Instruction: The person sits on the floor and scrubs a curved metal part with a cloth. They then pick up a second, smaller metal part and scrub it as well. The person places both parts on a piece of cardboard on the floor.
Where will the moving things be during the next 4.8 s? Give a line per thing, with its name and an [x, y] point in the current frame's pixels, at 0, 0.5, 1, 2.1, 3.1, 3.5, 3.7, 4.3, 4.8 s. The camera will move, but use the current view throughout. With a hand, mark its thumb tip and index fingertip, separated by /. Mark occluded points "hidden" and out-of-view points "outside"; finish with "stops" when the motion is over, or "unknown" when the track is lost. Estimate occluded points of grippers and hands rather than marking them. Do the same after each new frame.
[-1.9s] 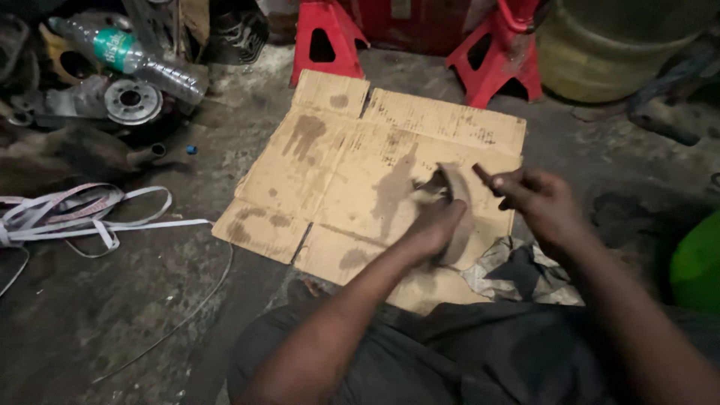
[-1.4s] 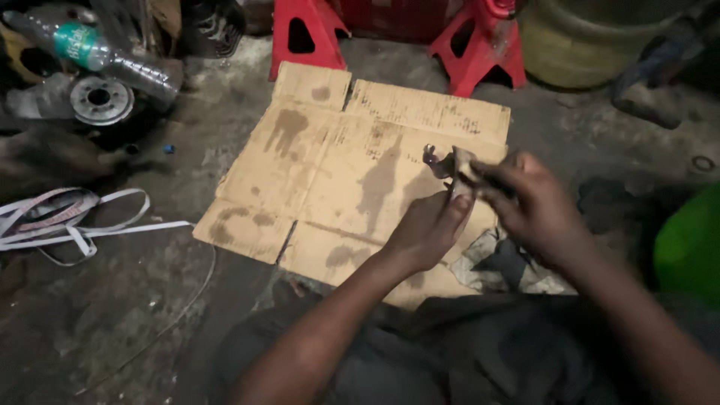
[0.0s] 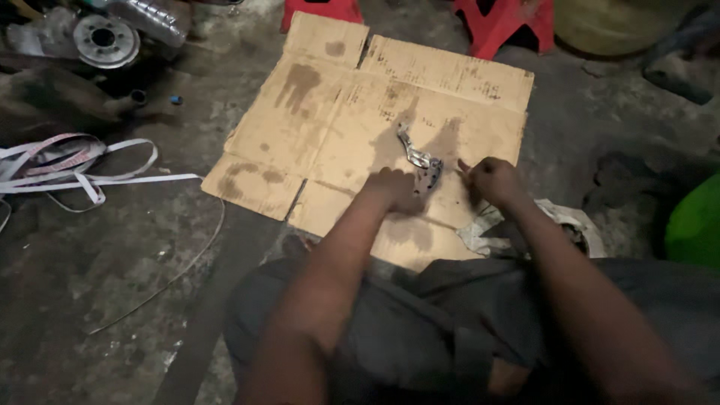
curved metal brake shoe: [425, 171] [426, 148] [431, 111] [449, 127] [447, 129] [452, 140] [441, 138] [465, 147] [457, 134]
small piece of sandpaper: [464, 168] [438, 168] [438, 114] [442, 78] [446, 76] [464, 97] [456, 121] [475, 127] [468, 187]
left hand: [420, 207]/[409, 186] [412, 130]/[435, 142] [418, 98]/[442, 124] [436, 110]/[459, 106] [421, 96]/[464, 83] [437, 107]/[457, 118] [422, 104]/[451, 108] [465, 125]/[462, 122] [427, 104]/[456, 103]
right hand: [472, 172]/[474, 178] [440, 170]/[442, 166] [446, 128]/[438, 111] [461, 114]/[462, 107] [454, 85]/[452, 71] [469, 114]/[458, 95] [468, 135]/[458, 116] [503, 144]/[496, 122] [470, 195]/[462, 168]

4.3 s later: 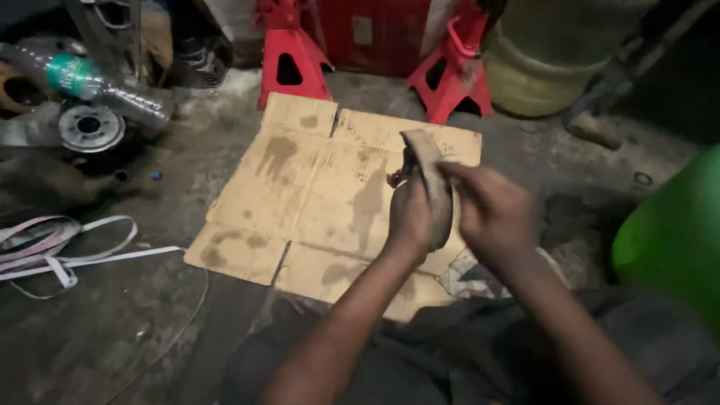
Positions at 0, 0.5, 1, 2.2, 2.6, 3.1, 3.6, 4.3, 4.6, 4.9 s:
curved metal brake shoe: [435, 186] [428, 176] [413, 175] [403, 159] [455, 149] [427, 220] [439, 218] [458, 214] [421, 169] [357, 189]
small piece of sandpaper: [442, 168] [443, 217] [470, 192] hidden hidden hidden hidden hidden hidden hidden
dirty grey cloth rag: [484, 278] [484, 278] [484, 278] [432, 191] [502, 189] [473, 209] [484, 180] [618, 149] [451, 178] [462, 240]
left hand: [434, 167]/[431, 165] [401, 153]/[423, 151] [378, 146]/[412, 139] [439, 176]/[452, 170] [452, 168]/[476, 175] [473, 216]/[480, 214] [497, 244]/[502, 245] [443, 182]/[470, 209] [414, 159]/[443, 162] [330, 164]/[345, 170]
right hand: [466, 180]/[458, 163] [446, 223]/[436, 201] [463, 216]/[462, 200] [428, 184]/[438, 173] [485, 239]/[486, 200] [484, 263]/[492, 230] [523, 200]/[521, 175] [605, 98]/[597, 94] [449, 210]/[449, 193] [484, 243]/[477, 240]

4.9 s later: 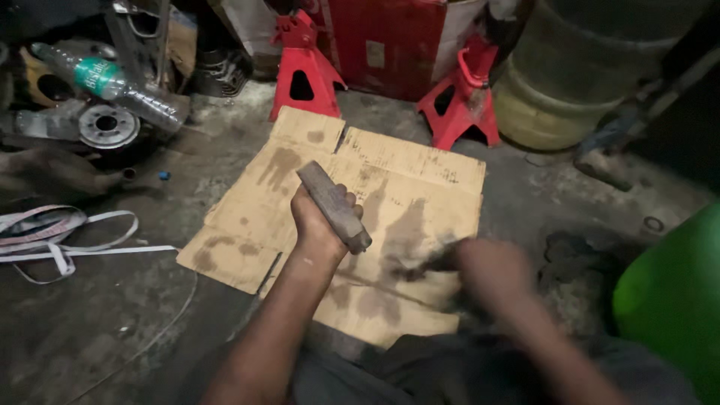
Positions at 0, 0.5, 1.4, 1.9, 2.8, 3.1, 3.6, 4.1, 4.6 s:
curved metal brake shoe: [334, 207] [387, 215] [385, 212] [376, 223] [403, 234] [407, 227] [393, 206] [415, 218] [416, 203]
small piece of sandpaper: hidden [409, 245] [402, 184] [380, 206] [394, 193] [408, 190] [387, 209] [423, 212] [417, 184]
dirty grey cloth rag: [441, 264] [524, 279] stops
left hand: [308, 180]/[322, 187] [369, 185]/[390, 196] [356, 183]/[386, 188] [346, 182]/[388, 197] [394, 201]/[413, 208] [392, 207]/[417, 209] [383, 198]/[417, 214] [420, 213]/[406, 208] [414, 211]/[410, 211]
right hand: [461, 270]/[455, 266] [419, 265]/[406, 247] [415, 196]/[407, 183] [387, 231]/[376, 202] [405, 223]/[401, 212] [410, 212]/[408, 200] [398, 232]/[402, 213] [425, 226]/[434, 215] [423, 194]/[427, 192]

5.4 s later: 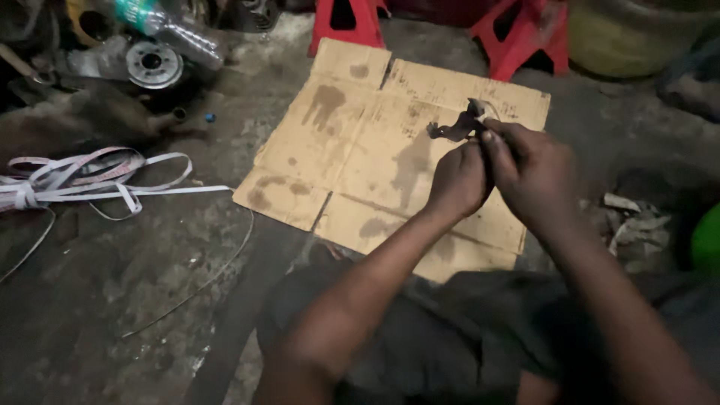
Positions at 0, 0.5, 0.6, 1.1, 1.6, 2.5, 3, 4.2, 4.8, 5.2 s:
curved metal brake shoe: [475, 133] [487, 137] [503, 140] [493, 155] [477, 178] [470, 164] [460, 152] [477, 168] [471, 168] [481, 171]
small piece of sandpaper: [484, 121] [503, 126] [515, 98] [517, 162] [489, 144] [483, 119] [520, 152] [490, 160] [479, 193] [528, 181]
left hand: [490, 154]/[484, 159] [498, 168]/[490, 168] [496, 166]/[496, 179] [487, 172]/[487, 180] [470, 155]/[486, 155] [451, 137]/[476, 132] [437, 121]/[465, 122] [456, 138]/[459, 131] [451, 151]/[452, 144] [458, 148]/[465, 145]
right hand: [490, 137]/[490, 123] [499, 138]/[512, 133] [513, 107]/[520, 98] [517, 157]/[521, 147] [488, 148]/[491, 140] [487, 138]/[490, 138] [518, 160]/[521, 165] [490, 164]/[504, 155] [487, 182]/[493, 173] [539, 172]/[545, 170]

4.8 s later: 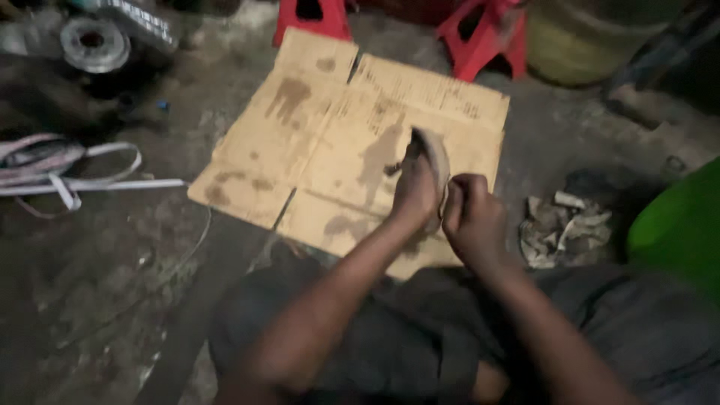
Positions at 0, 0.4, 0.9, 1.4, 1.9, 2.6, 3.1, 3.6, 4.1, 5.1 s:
curved metal brake shoe: [438, 169] [447, 172] [453, 167] [456, 161] [461, 165] [456, 156] [435, 155] [417, 148] [423, 152] [470, 148]
small piece of sandpaper: [447, 194] [493, 182] [456, 201] [469, 157] [463, 174] [456, 195] [442, 176] [433, 176] [439, 179] hidden
left hand: [419, 152]/[419, 145] [426, 149]/[432, 146] [433, 147]/[433, 136] [442, 162]/[447, 173] [438, 145]/[459, 158] [429, 136]/[450, 159] [416, 148]/[437, 164] [385, 125]/[419, 116] [395, 127]/[417, 120] [466, 172]/[467, 171]
right hand: [454, 182]/[460, 174] [503, 173]/[508, 171] [453, 196]/[463, 188] [468, 164]/[480, 161] [489, 186]/[508, 176] [457, 194]/[465, 188] [450, 179]/[460, 179] [432, 171]/[443, 167] [439, 173]/[450, 170] [487, 142]/[504, 142]

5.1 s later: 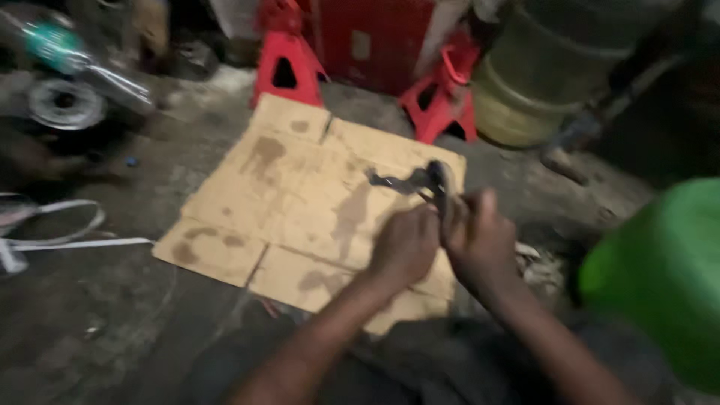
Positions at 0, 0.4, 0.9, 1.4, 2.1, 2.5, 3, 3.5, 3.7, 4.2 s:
curved metal brake shoe: [442, 194] [445, 195] [448, 189] [431, 202] [438, 214] [447, 216] [434, 207] [412, 208] [402, 202] [404, 195]
small piece of sandpaper: hidden hidden hidden hidden hidden [461, 168] [450, 186] [425, 191] [415, 193] [411, 214]
left hand: [440, 215]/[440, 214] [442, 214]/[440, 223] [437, 218]/[432, 223] [418, 196]/[433, 212] [430, 210]/[438, 222] [439, 217]/[433, 208] [422, 198]/[423, 182] [396, 174]/[391, 175] [393, 180]/[410, 193] [381, 176]/[402, 182]
right hand: [456, 189]/[471, 189] [464, 175]/[476, 169] [470, 174]/[484, 166] [440, 211]/[450, 208] [449, 206]/[462, 195] [451, 196]/[467, 184] [441, 219]/[453, 205] [414, 219]/[427, 211] [417, 197]/[429, 187] [409, 206]/[422, 198]

